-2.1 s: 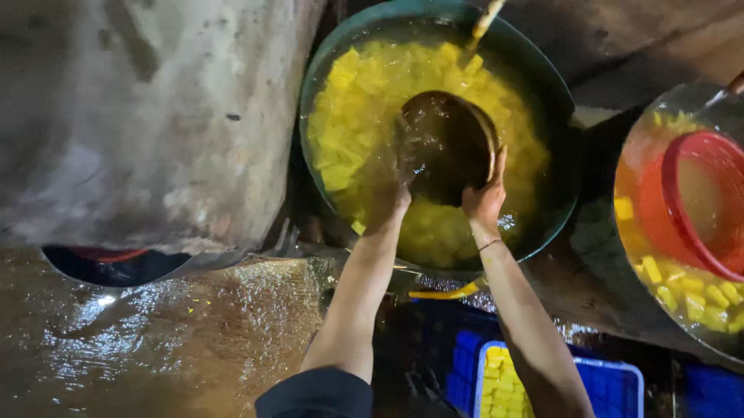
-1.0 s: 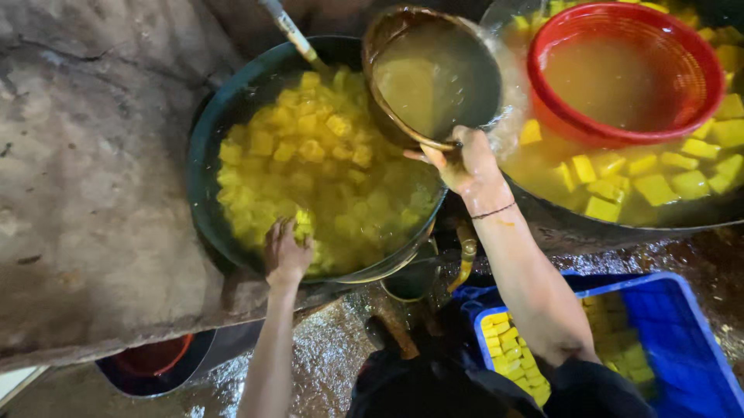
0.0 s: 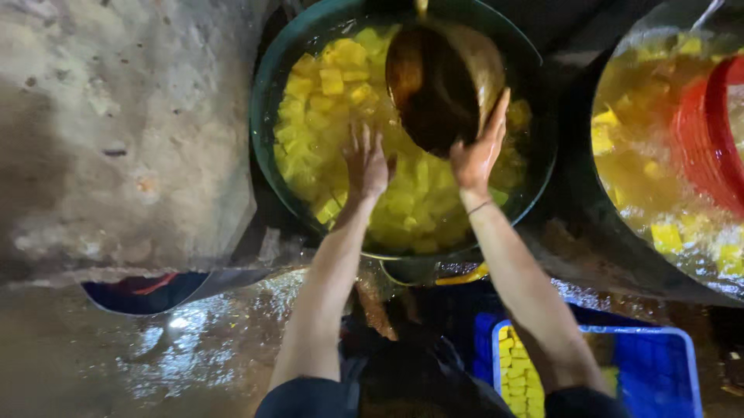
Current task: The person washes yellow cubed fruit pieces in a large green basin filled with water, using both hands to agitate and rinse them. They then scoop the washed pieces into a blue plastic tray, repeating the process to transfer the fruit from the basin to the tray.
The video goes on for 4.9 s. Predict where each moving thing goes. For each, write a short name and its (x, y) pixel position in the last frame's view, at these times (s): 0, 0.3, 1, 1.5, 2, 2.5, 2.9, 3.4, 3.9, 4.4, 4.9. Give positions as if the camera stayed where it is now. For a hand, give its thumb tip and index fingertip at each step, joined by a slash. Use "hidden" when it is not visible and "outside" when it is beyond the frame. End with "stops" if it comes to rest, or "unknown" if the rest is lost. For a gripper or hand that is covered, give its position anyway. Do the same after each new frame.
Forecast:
brown metal bowl: (444, 86) (420, 113) (406, 123) (448, 90) (585, 49) (641, 48) (462, 72) (436, 123) (426, 131) (431, 121) (488, 85)
yellow cube piece: hidden hidden hidden hidden hidden hidden hidden hidden hidden (408, 160) (506, 126)
left hand: (396, 153)/(373, 121) (404, 148)/(384, 116) (389, 136)/(365, 104) (382, 207)/(364, 175) (371, 216)/(356, 191) (375, 221)/(359, 194) (396, 154)/(377, 120) (409, 145)/(396, 114) (398, 146)/(386, 121) (381, 145)/(367, 127) (472, 130)/(464, 116)
right hand: (462, 136)/(513, 87) (435, 162)/(478, 112) (426, 145)/(461, 104) (460, 120)/(452, 107) (569, 104)/(555, 92) (629, 79)/(609, 48) (483, 123)/(530, 79) (442, 169)/(493, 125) (441, 161)/(489, 125) (443, 141)/(450, 129) (493, 130)/(484, 121)

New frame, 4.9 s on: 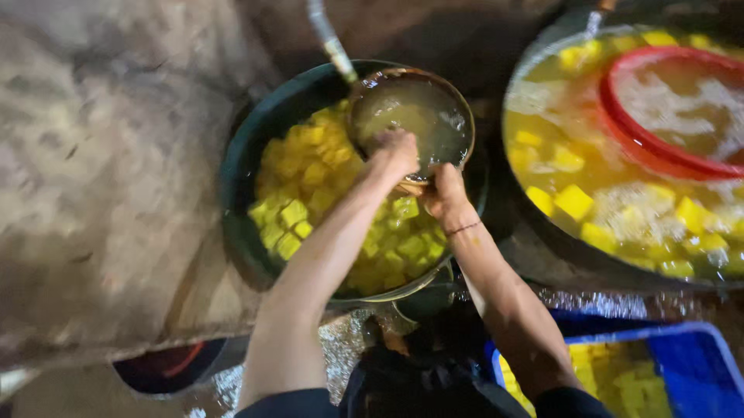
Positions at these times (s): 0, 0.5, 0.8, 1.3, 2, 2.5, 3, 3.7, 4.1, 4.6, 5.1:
brown metal bowl: (412, 125) (527, 68) (557, 87) (440, 98) (376, 170) (375, 174) (383, 165) (471, 76) (539, 63) (456, 82) (389, 158)
yellow cube piece: (433, 157) (535, 87) (601, 27) (317, 177) hidden hidden hidden hidden hidden hidden hidden
left hand: (415, 165)/(407, 154) (531, 92)/(526, 77) (584, 41)/(582, 10) (330, 175)/(316, 167) (372, 190)/(358, 155) (363, 188)/(354, 154) (352, 175)/(310, 157) (372, 267)/(349, 237) (366, 263)/(348, 238) (369, 228)/(348, 204) (378, 191)/(359, 160)
right hand: (427, 162)/(419, 156) (515, 130)/(496, 127) (546, 129)/(523, 106) (460, 129)/(463, 101) (386, 203)/(420, 161) (389, 197)/(427, 160) (393, 182)/(399, 172) (480, 121)/(463, 113) (540, 103)/(510, 87) (463, 119)/(456, 95) (402, 194)/(435, 148)

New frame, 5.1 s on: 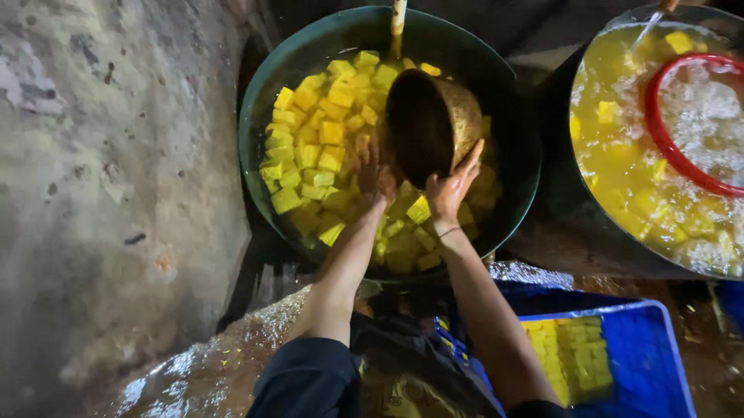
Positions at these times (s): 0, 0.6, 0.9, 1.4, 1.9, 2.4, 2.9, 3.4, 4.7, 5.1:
brown metal bowl: (434, 128) (405, 142) (404, 143) (408, 140) (438, 107) (558, 59) (632, 66) (450, 91) (415, 148) (417, 145)
left hand: (397, 161)/(381, 123) (389, 156)/(374, 115) (383, 154)/(370, 112) (396, 144)/(358, 107) (384, 178)/(357, 152) (384, 237)/(368, 208) (380, 242)/(361, 215) (378, 168)/(362, 143) (385, 156)/(374, 123) (404, 166)/(368, 125)
right hand: (437, 168)/(493, 125) (420, 169)/(465, 134) (420, 170)/(462, 141) (423, 156)/(443, 137) (448, 134)/(432, 126) (557, 104)/(536, 90) (621, 100)/(588, 72) (481, 131)/(521, 93) (427, 180)/(471, 147) (430, 168)/(468, 148)

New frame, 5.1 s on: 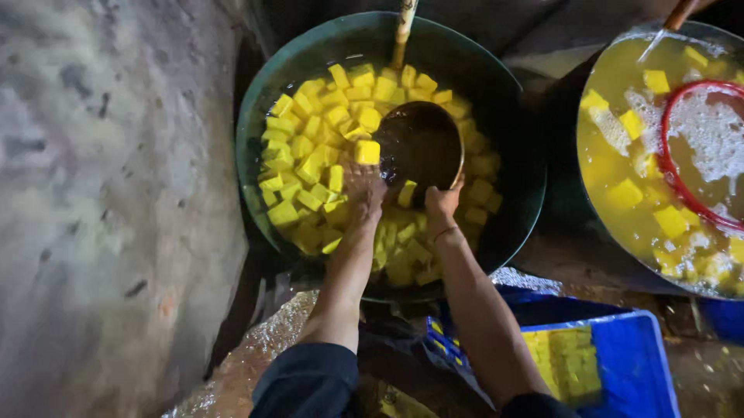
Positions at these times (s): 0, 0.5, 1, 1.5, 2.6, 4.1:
brown metal bowl: (417, 153) (450, 118) (551, 72) (617, 87) (429, 162) (469, 111)
left hand: (406, 178)/(368, 132) (419, 131)/(402, 125) (438, 141)/(422, 121) (368, 180)/(352, 164) (406, 178)/(380, 138) (385, 229)/(369, 205)
right hand: (430, 177)/(469, 157) (466, 149)/(451, 139) (557, 133)/(541, 122) (612, 118)/(587, 93) (437, 197)/(484, 160) (491, 152)/(475, 139)

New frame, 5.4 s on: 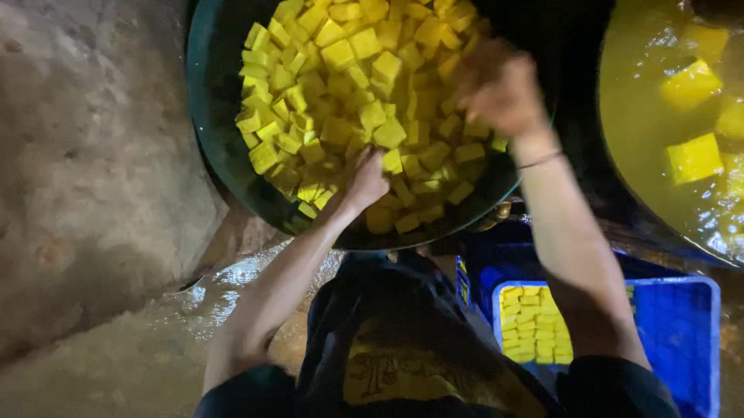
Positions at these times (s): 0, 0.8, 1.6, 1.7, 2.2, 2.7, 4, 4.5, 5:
handful of yellow cubes: hidden hidden (399, 105) (386, 103) (337, 66) (372, 71) (502, 367) hidden hidden
left hand: (394, 167)/(391, 154) (409, 101)/(418, 93) (381, 79)/(405, 68) (361, 78)/(387, 64) (305, 71)/(329, 50) (360, 60)/(377, 44) (523, 324)/(527, 309) (394, 182)/(398, 173) (392, 171)/(389, 154)
right hand: (492, 47)/(469, 52) (425, 40)/(435, 28) (390, 91)/(409, 60) (401, 107)/(410, 80) (396, 99)/(409, 97) (406, 85)/(407, 75) (496, 329)/(498, 335) (542, 272)/(555, 273) (420, 155)/(426, 140)

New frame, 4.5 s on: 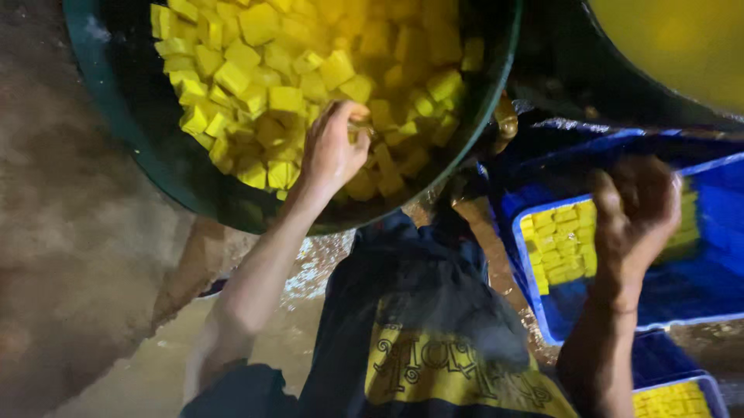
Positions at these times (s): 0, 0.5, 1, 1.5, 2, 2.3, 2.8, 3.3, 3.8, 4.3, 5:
handful of yellow cubes: hidden hidden hidden outside (348, 37) (354, 56) (342, 52) (378, 33) (624, 299) (540, 268) hidden
left hand: (371, 127)/(372, 114) (374, 111)/(365, 92) (382, 21)/outside (339, 13)/(355, 2) (339, 16)/outside (348, 26)/(356, 15) (326, 24)/(337, 15) outside (634, 235)/(609, 209) (567, 229)/(565, 212) (370, 98)/(370, 86)
right hand: (575, 182)/(593, 179) (398, 81)/(402, 59) outside outside outside outside outside (355, 54)/outside (633, 308)/(623, 254) (537, 193)/(551, 204) (401, 74)/(401, 37)

